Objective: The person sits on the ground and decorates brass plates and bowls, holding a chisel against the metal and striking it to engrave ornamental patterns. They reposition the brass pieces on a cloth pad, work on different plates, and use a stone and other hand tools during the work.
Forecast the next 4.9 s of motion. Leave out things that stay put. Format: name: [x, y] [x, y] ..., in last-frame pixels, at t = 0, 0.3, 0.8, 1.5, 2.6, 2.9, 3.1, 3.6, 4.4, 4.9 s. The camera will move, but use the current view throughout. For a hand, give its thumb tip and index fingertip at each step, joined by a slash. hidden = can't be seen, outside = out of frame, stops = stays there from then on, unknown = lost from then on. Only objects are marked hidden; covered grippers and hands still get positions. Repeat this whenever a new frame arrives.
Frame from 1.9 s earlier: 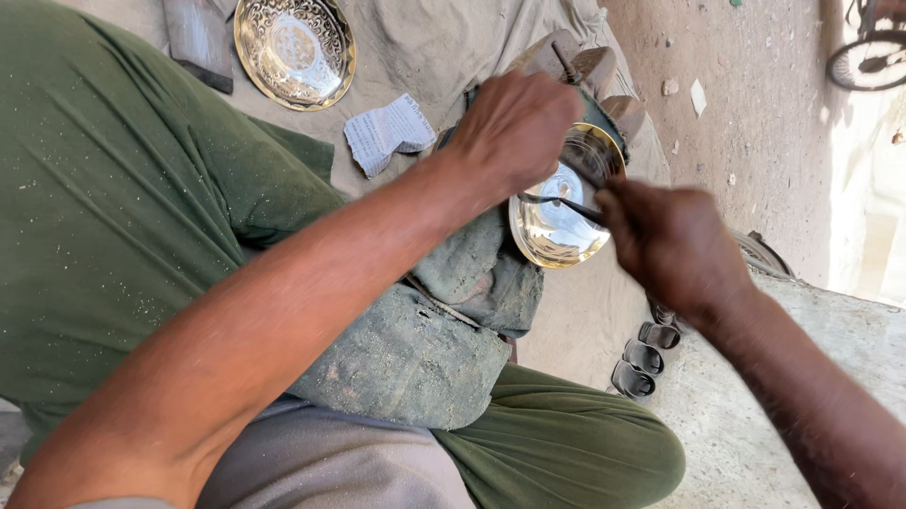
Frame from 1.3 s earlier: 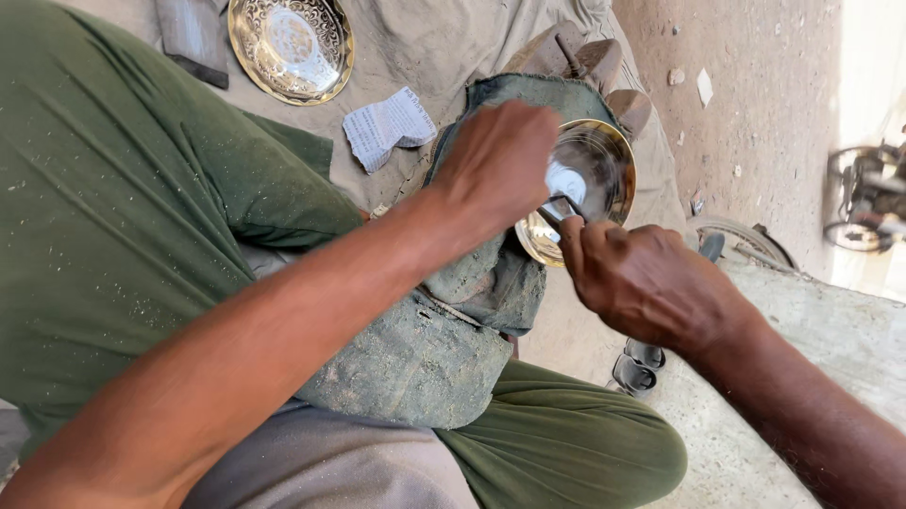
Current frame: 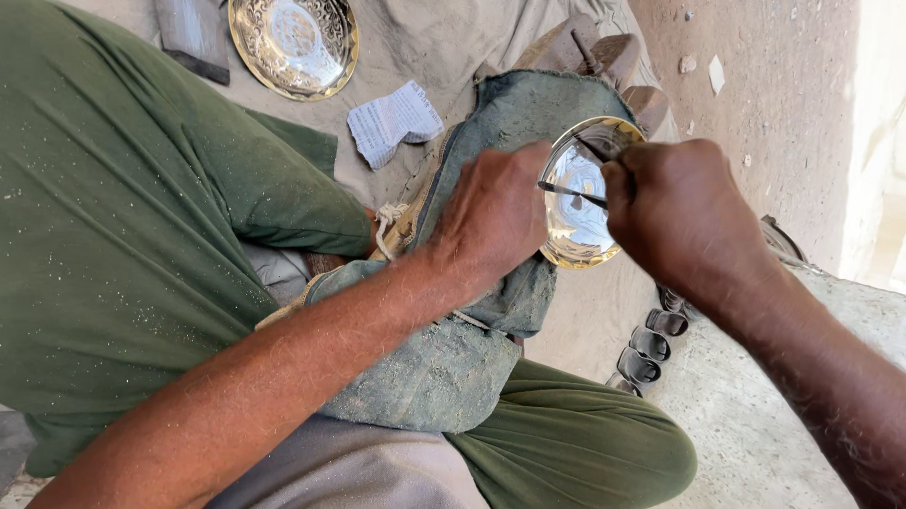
dark metal divider compass: [600, 181] [595, 221] [642, 189] [624, 176] [601, 234] [661, 292] [663, 318] [676, 308] [624, 363] [607, 324]
brass plate with engraved floral pattern: [293, 37] [293, 37] [293, 37] [293, 37] [293, 37] [293, 37] [304, 43] [387, 74] [509, 348] [517, 331]
left hand: [532, 186]/[541, 174] [550, 131]/[555, 148] [545, 126]/[557, 153] [540, 191]/[539, 167] [514, 140]/[525, 110] outside outside [314, 39]/[318, 26] [502, 330]/[506, 302] [541, 340]/[567, 314]
right hand: [613, 178]/[624, 200] [607, 252]/[612, 242] [647, 176]/[649, 182] [629, 160]/[636, 179] [621, 262]/[604, 227] [680, 292]/[662, 278] [693, 316]/[664, 305] [711, 326]/[671, 321] [642, 361]/[658, 330] [609, 328]/[630, 289]

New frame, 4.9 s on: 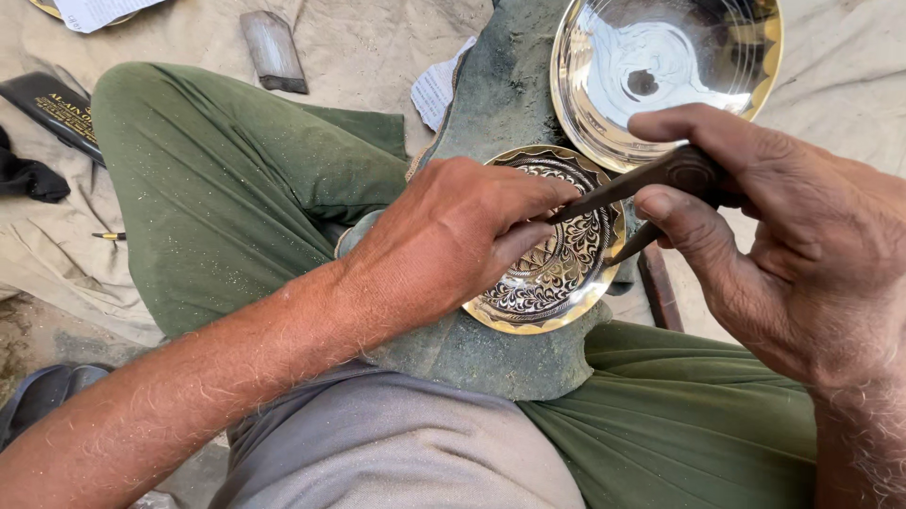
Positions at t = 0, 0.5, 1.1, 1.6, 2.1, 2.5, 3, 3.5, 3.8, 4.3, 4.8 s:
dark metal divider compass: [644, 191] [616, 188] [604, 204] [616, 210] [721, 221] [665, 221] [613, 214] [605, 216] stops
left hand: [551, 238]/[581, 192] [558, 237]/[572, 208] [557, 242]/[566, 206] [556, 251]/[567, 206] [482, 211]/[475, 169] [508, 182]/[511, 155] [561, 251]/[581, 200] [562, 248]/[591, 197] [561, 244]/[592, 192] [565, 247]/[591, 198] [562, 248]/[579, 203]
right hand: [640, 193]/[657, 110] [614, 189]/[624, 112] [598, 211]/[609, 132] [612, 213]/[629, 137] [735, 195]/[784, 123] [677, 207]/[706, 138] [625, 208]/[631, 153] [612, 211]/[617, 157] [617, 211]/[623, 160] [609, 215]/[621, 163] [607, 222]/[618, 168]

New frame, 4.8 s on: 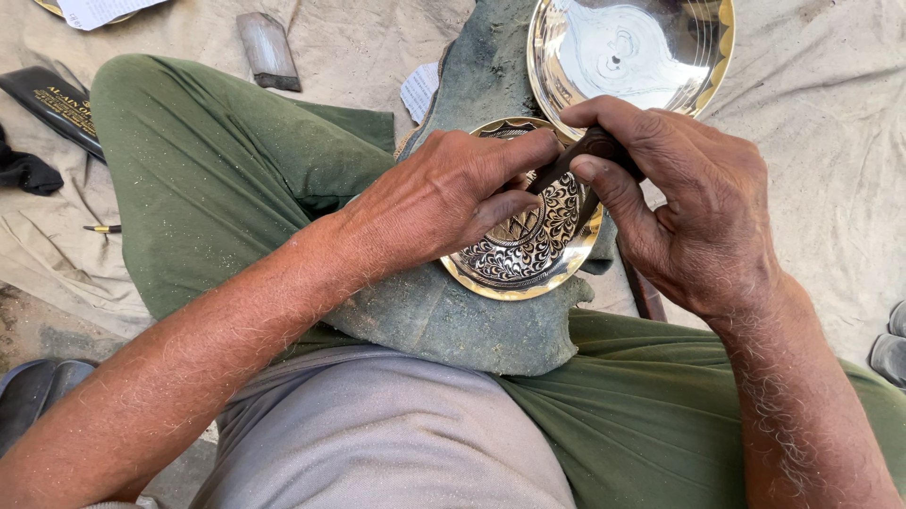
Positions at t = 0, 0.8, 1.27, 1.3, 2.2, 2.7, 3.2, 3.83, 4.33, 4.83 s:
dark metal divider compass: [572, 167] [580, 173] [600, 163] [600, 163] [582, 174] [583, 150] [600, 148] [610, 139] outside [752, 16]
brass plate with engraved floral pattern: [517, 209] [517, 209] [517, 209] [517, 209] [517, 209] [517, 209] [517, 209] [517, 209] [487, 194] outside
left hand: [536, 205]/[550, 158] [546, 209]/[552, 169] [568, 206]/[581, 156] [569, 205]/[581, 155] [645, 221]/[649, 185] [644, 182]/[641, 145] [647, 178]/[642, 148] [625, 198]/[630, 165] [440, 129]/[421, 139] outside
right hand: [573, 167]/[579, 111] [585, 176]/[588, 117] [609, 165]/[616, 108] [608, 164]/[615, 107] [608, 205]/[583, 148] [581, 175]/[574, 127] [596, 172]/[598, 131] [612, 163]/[610, 121] outside [847, 8]/[825, 8]

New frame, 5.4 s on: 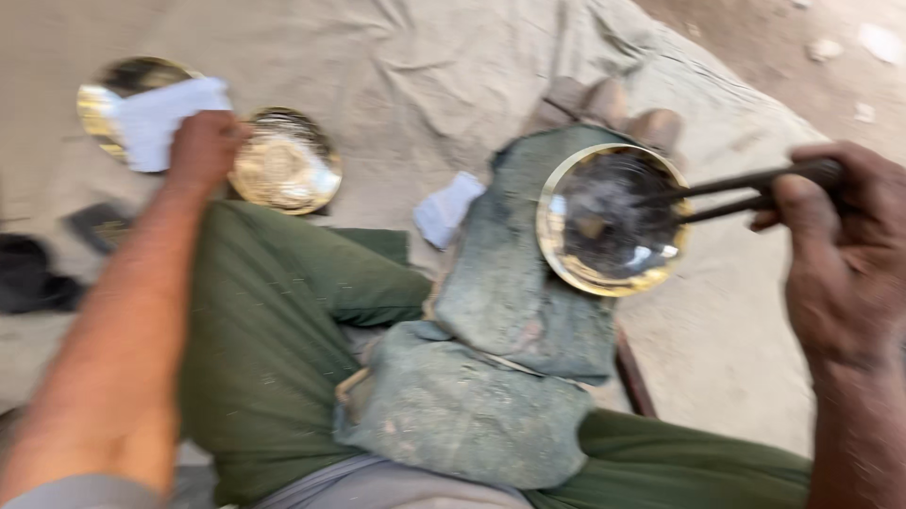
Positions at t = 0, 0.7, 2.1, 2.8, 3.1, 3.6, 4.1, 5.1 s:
dark metal divider compass: [739, 194] [705, 172] [698, 179] [769, 172] [654, 325] [664, 337] [721, 180] [690, 175]
left hand: [263, 123]/[242, 137] [662, 209]/[677, 171] [672, 218]/[671, 189] [700, 245]/[700, 220] [643, 375]/[647, 369] [631, 378]/[648, 383] [676, 217]/[685, 191] [653, 217]/[662, 183]
right hand: [797, 181]/[796, 165] [722, 159]/[727, 125] [717, 170]/[714, 135] [730, 245]/[739, 205] [640, 373]/[619, 362] [638, 365]/[625, 407] [714, 187]/[750, 137] [684, 187]/[700, 142]

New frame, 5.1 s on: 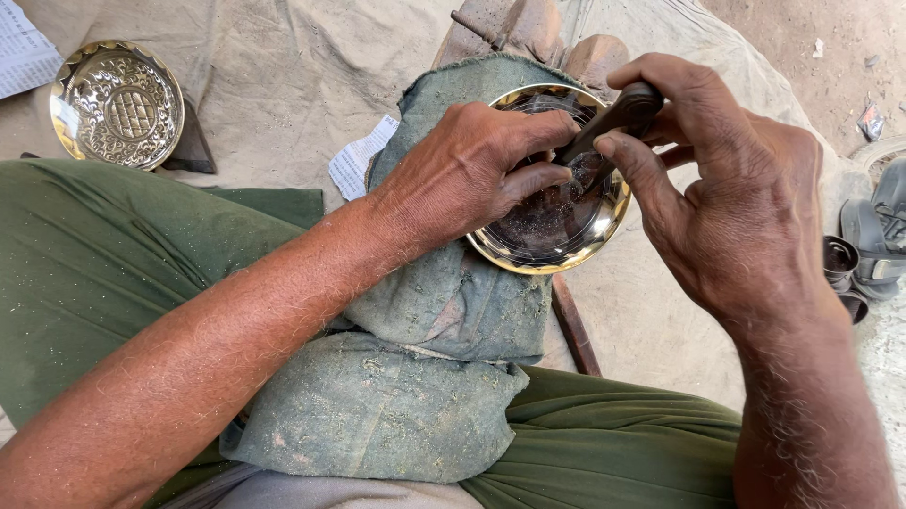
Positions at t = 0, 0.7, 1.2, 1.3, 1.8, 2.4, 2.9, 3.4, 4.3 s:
dark metal divider compass: [609, 127] [594, 128] [618, 115] [618, 114] [632, 113] [627, 119] [604, 173] [572, 178] [529, 143]
plain shiny brass plate with scalloped border: [544, 178] [544, 178] [544, 178] [544, 178] [544, 178] [544, 178] [544, 178] [519, 177] [507, 155]
left hand: [567, 181]/[578, 136] [654, 210]/[666, 158] [645, 169]/[645, 149] [643, 166]/[648, 146] [647, 161]/[653, 146] [628, 182]/[628, 157] [570, 169]/[605, 148] [498, 112]/[511, 84] [426, 132]/[416, 90]
right hand: [598, 145]/[617, 80] [607, 150]/[607, 109] [615, 141]/[617, 94] [616, 138]/[619, 94] [624, 138]/[633, 99] [634, 144]/[640, 102] [618, 197]/[613, 130] [612, 206]/[629, 181] [534, 128]/[546, 172]

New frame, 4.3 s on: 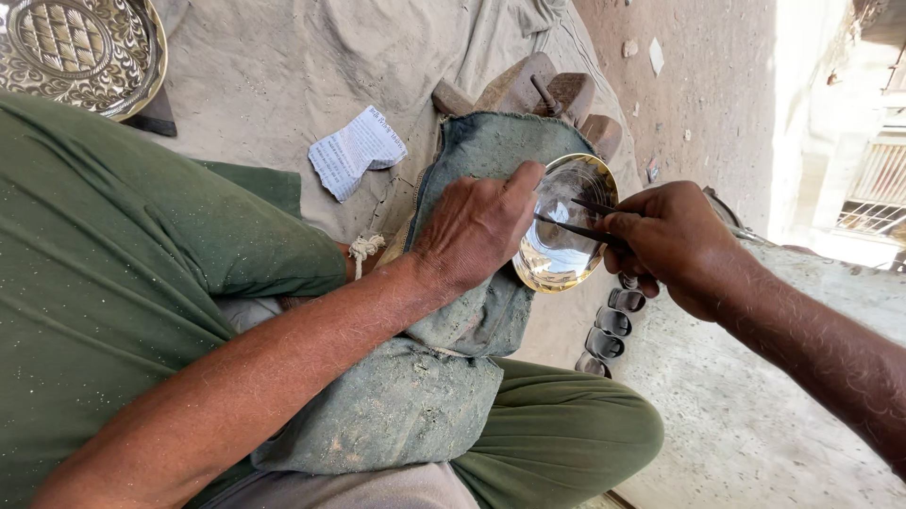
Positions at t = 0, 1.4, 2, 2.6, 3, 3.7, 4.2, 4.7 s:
dark metal divider compass: [595, 225] [588, 260] [598, 256] [601, 255] [600, 250] [561, 255] [629, 265] [602, 257]
plain shiny brass plate with scalloped border: [565, 222] [566, 230] [566, 228] [562, 233] [554, 234] [552, 244] [545, 250] [545, 250]
left hand: [525, 199]/[528, 170] [519, 231]/[515, 193] [523, 230]/[521, 182] [516, 238]/[513, 193] [524, 182]/[527, 181] [516, 218]/[507, 198] [569, 221]/[569, 200] [559, 260]/[566, 241]
right hand: [606, 220]/[600, 244] [582, 268]/[588, 279] [592, 269]/[600, 268] [600, 262]/[602, 229] [604, 241]/[593, 251] [568, 297]/[581, 274] [635, 266]/[632, 241] [606, 274]/[619, 259]

